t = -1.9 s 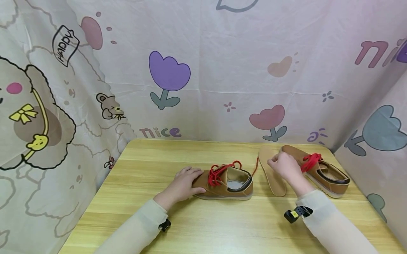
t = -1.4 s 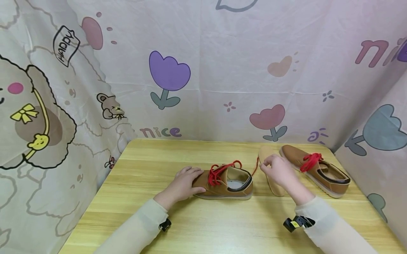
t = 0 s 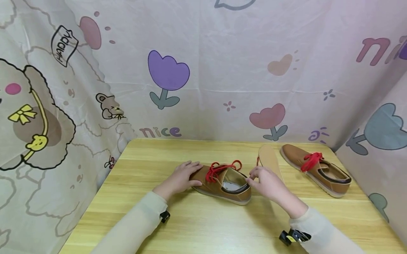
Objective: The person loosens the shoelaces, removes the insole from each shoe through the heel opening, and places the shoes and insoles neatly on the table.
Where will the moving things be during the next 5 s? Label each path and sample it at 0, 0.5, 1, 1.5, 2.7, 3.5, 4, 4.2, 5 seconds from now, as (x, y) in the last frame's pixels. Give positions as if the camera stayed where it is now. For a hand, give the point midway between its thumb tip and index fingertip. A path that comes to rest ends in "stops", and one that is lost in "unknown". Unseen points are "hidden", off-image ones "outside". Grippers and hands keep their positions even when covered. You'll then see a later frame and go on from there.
left hand: (198, 175) (188, 177) (194, 168) (196, 179) (204, 176) stops
right hand: (246, 184) (241, 178) (242, 186) (234, 176) (229, 175) (223, 181) (223, 180) (223, 181) (227, 179)

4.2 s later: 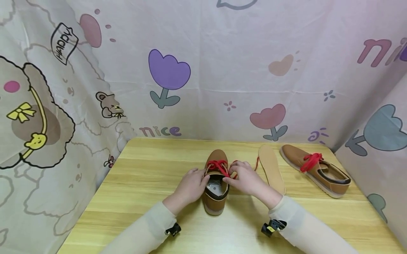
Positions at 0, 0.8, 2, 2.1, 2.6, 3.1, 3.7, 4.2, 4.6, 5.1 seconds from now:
brown shoe with red laces: (216, 182) (217, 182) (217, 182) (217, 182) (216, 182) (210, 181) (196, 179) (185, 178) (179, 177) (169, 177)
left hand: (204, 174) (204, 175) (224, 169) (226, 170) (227, 175) (218, 174) (202, 171) (191, 170) (184, 169) (173, 168)
right hand: (222, 181) (227, 179) (246, 181) (247, 181) (247, 183) (250, 183) (256, 182) (260, 179) (266, 178) (278, 173)

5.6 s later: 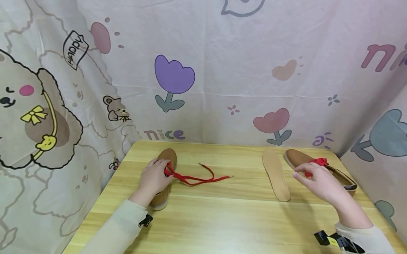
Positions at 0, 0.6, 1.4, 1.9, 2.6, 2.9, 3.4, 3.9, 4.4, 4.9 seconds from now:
brown shoe with red laces: (163, 179) (153, 178) (141, 176) (137, 174) (132, 174) (129, 173) stops
left hand: (165, 169) (155, 168) (143, 166) (140, 166) (134, 165) (132, 165) (130, 165) (130, 164) (134, 163) (142, 162)
right hand: (291, 175) (301, 172) (306, 169) (310, 166) (316, 159) (319, 156) (321, 151) (322, 152) (321, 154) (320, 157)

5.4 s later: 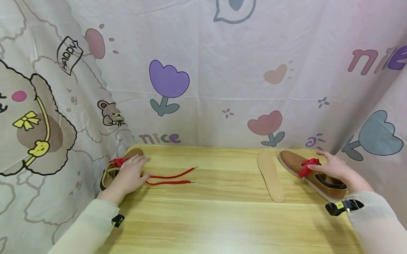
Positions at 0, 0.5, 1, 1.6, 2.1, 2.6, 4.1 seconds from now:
left hand: (145, 167) (156, 167) (163, 169) (173, 171) (177, 171) (181, 171) (201, 172)
right hand: (312, 160) (311, 163) (309, 166) (307, 171) (312, 175) unknown

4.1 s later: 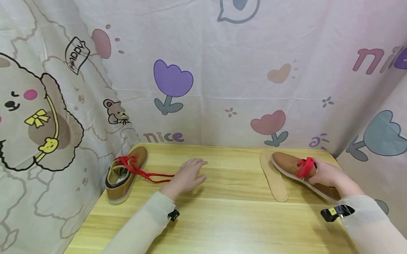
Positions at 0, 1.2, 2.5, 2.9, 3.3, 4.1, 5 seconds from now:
brown shoe with red laces: (310, 176) (286, 177) (264, 179) (259, 180) (253, 183) (241, 188) (234, 191)
left hand: (204, 170) (229, 169) (242, 176) (238, 179) (233, 182) (219, 190) (212, 192)
right hand: (309, 173) (285, 173) (260, 178) (256, 179) (251, 182) (239, 188) (231, 191)

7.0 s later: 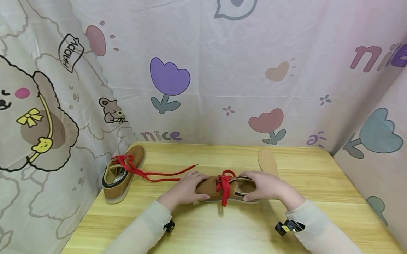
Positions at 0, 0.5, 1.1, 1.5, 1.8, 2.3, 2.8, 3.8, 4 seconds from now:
right hand: (238, 190) (236, 188) (235, 188) (230, 181) (222, 180) (214, 180) (218, 172) stops

